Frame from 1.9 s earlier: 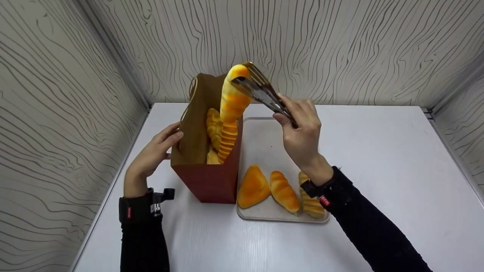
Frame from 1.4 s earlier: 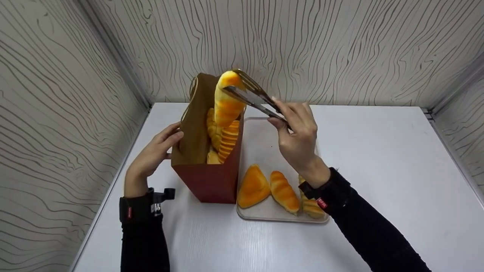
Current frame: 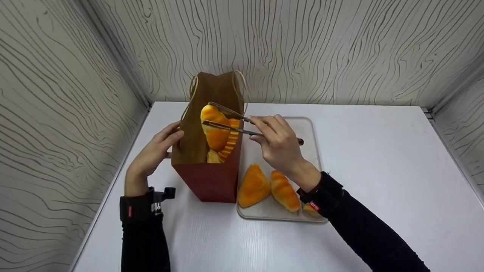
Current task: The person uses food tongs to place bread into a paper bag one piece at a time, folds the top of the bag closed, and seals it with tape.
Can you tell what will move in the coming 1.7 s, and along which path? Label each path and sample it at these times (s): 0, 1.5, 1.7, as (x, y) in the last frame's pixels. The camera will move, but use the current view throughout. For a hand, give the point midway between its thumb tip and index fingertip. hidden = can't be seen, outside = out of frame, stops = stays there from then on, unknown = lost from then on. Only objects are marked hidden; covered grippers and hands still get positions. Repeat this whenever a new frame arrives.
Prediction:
metal food tongs: (244, 125) (252, 122) (266, 117)
small orange-striped bread roll: (216, 128) (223, 153) (223, 153)
right hand: (255, 133) (263, 131) (274, 127)

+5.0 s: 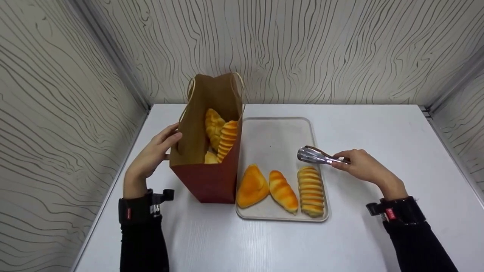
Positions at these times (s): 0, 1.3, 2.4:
metal food tongs: (327, 159) (330, 168) (337, 149)
long ridged pale bread: (311, 192) (311, 192) (308, 166)
right hand: (336, 169) (341, 178) (348, 159)

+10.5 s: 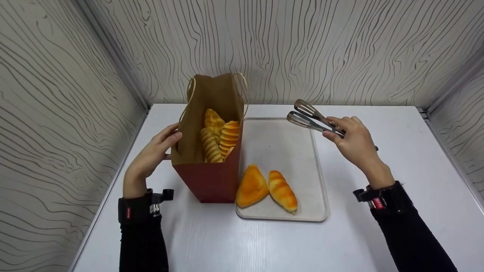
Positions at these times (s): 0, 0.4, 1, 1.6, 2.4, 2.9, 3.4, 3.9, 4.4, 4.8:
metal food tongs: (322, 124) (322, 138) (323, 170) (320, 183) (313, 183) (312, 183) (317, 172) (319, 156) (321, 141) (325, 129)
oval orange-striped bread roll: (283, 191) (283, 191) (283, 191) (283, 191) (283, 191) (280, 191) (281, 175) (283, 150) (287, 126) (292, 107)
right hand: (330, 133) (332, 148) (334, 180) (333, 192) (322, 193) (322, 191) (326, 180) (329, 165) (332, 151) (335, 140)

